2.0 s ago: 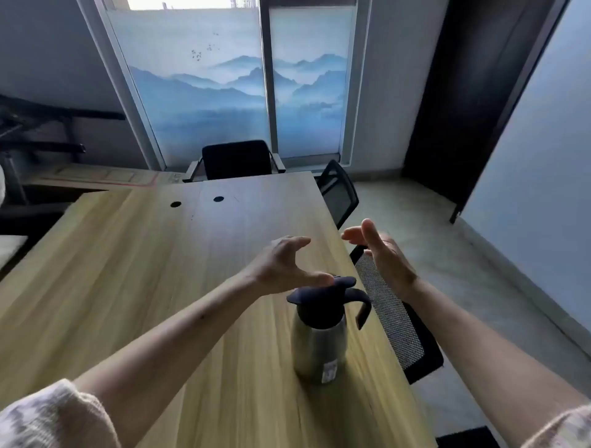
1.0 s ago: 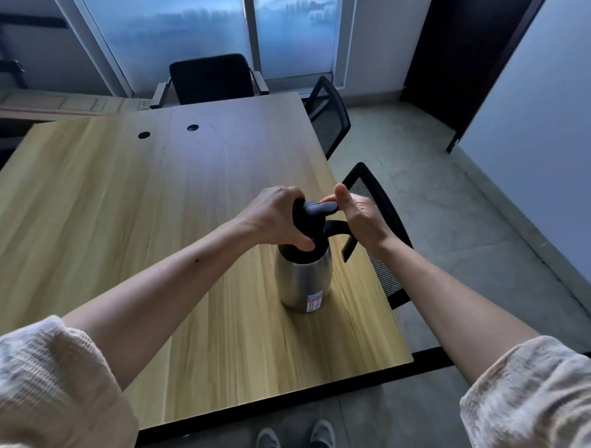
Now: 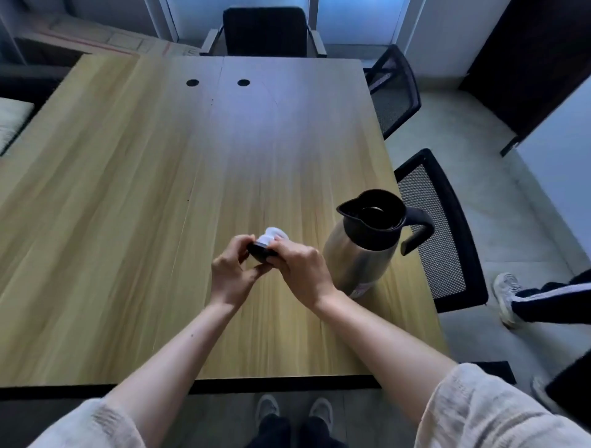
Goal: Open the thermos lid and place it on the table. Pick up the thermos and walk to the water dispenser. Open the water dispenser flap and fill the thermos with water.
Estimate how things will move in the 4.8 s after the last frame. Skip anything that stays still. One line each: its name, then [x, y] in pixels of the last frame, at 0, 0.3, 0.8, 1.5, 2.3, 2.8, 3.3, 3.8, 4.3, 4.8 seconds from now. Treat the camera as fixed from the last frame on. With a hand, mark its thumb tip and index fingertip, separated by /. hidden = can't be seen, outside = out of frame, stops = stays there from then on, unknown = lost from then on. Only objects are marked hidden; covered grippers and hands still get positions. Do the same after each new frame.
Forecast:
steel thermos jug with black handle: [365, 245] [365, 245] [365, 245] [365, 245] [381, 258] [561, 267] outside outside outside outside
black and white thermos lid: [266, 245] [270, 265] [275, 277] [278, 278] [278, 278] [278, 278] hidden hidden hidden hidden
left hand: [273, 267]/[256, 242] [267, 286]/[260, 270] [270, 301]/[257, 271] [344, 247]/[322, 186] [399, 248]/[394, 215] outside outside outside outside outside
right hand: [269, 251]/[268, 246] [284, 285]/[275, 280] [290, 303]/[289, 305] [358, 270]/[376, 249] [432, 208]/[441, 240] outside outside outside outside outside

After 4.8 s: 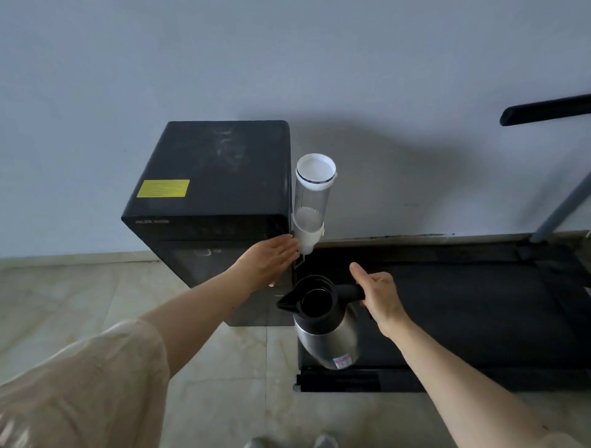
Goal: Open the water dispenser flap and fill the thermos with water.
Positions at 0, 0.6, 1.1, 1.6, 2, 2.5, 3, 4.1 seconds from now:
steel thermos jug with black handle: [324, 323] [324, 325] [288, 331] [247, 313] [249, 308] [256, 299] [260, 293] [258, 293]
black-framed water dispenser flap: [226, 264] [219, 272] [191, 317] [158, 328] [130, 328] [156, 322] stops
left hand: [277, 278]/[298, 248] [271, 301]/[288, 294] [217, 359]/[219, 296] [132, 406]/[159, 300] [162, 363]/[157, 289] [252, 299]/[233, 264] [261, 287]/[238, 257] [263, 279]/[239, 249]
right hand: [350, 265]/[373, 295] [346, 267]/[371, 295] [305, 273]/[326, 298] [274, 265]/[282, 290] [278, 261]/[278, 289] [287, 256]/[283, 282] [297, 250]/[285, 277] [297, 240]/[284, 269]

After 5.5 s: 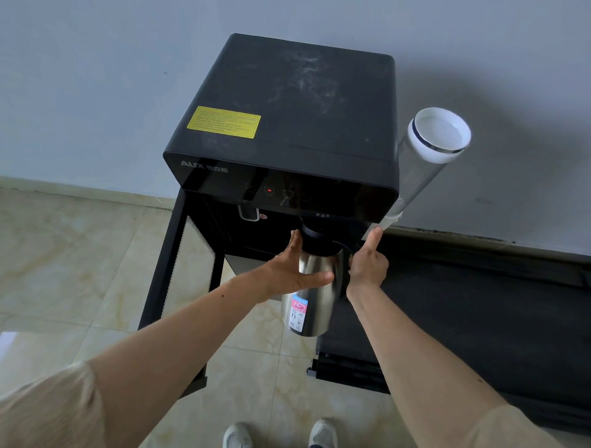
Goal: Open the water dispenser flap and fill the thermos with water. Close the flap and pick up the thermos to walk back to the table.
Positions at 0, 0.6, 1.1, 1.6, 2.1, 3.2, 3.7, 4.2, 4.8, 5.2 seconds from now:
steel thermos jug with black handle: [314, 282] [316, 285] [316, 298] [321, 330] [302, 379] [390, 382] [427, 321] [395, 331] outside hidden
black-framed water dispenser flap: [185, 284] [185, 284] [185, 284] [185, 284] [185, 284] [256, 268] [274, 242] [265, 246] stops
left hand: [334, 273]/[301, 224] [334, 291]/[297, 234] [338, 311]/[293, 248] [351, 342]/[287, 263] [292, 352]/[264, 290] [322, 304]/[282, 287] [379, 244]/[328, 226] [376, 257]/[372, 244] outside unknown
right hand: [379, 229]/[350, 256] [375, 237]/[359, 274] [375, 247]/[363, 287] [381, 252]/[361, 299] [376, 264]/[379, 333] [532, 305]/[482, 362] [551, 253]/[512, 307] [500, 228]/[456, 277] [44, 284]/[126, 352] unknown

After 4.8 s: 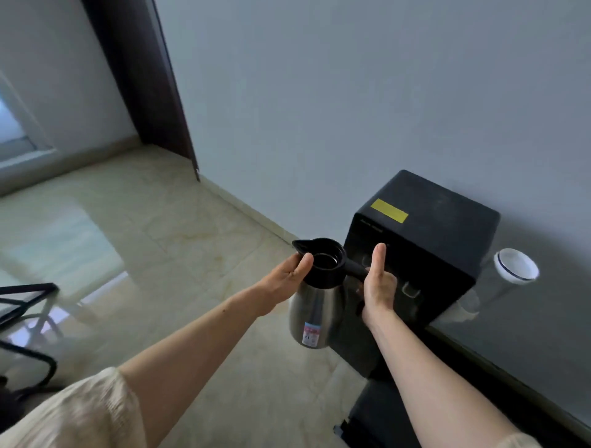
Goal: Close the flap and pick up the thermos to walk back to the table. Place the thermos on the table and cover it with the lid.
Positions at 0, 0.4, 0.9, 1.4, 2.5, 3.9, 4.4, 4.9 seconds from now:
steel thermos jug with black handle: [318, 296] [132, 307] outside hidden hidden hidden hidden hidden
left hand: [311, 257]/[320, 262] [124, 269]/[146, 265] outside unknown
right hand: [381, 240]/[361, 274] [181, 227]/[204, 260] outside outside outside unknown

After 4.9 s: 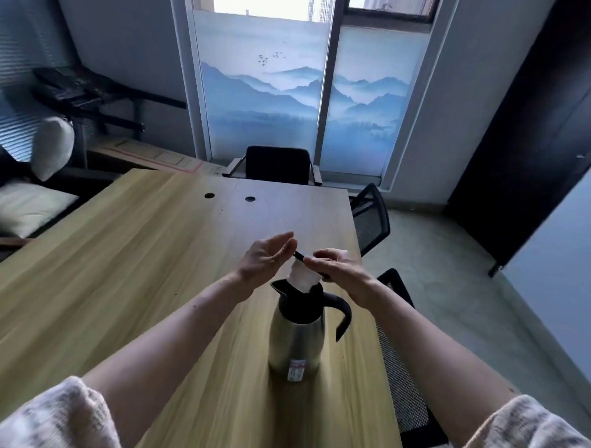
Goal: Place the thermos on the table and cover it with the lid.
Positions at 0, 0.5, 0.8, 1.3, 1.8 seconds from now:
black and white thermos lid: [306, 272] [304, 280] [304, 281] stops
left hand: [296, 245]/[293, 233] [294, 272]/[300, 260] [293, 273]/[299, 263] [294, 278]/[296, 268] [289, 275]/[288, 263]
right hand: [302, 259]/[310, 264] [303, 297]/[306, 257] [300, 300]/[303, 257] stops

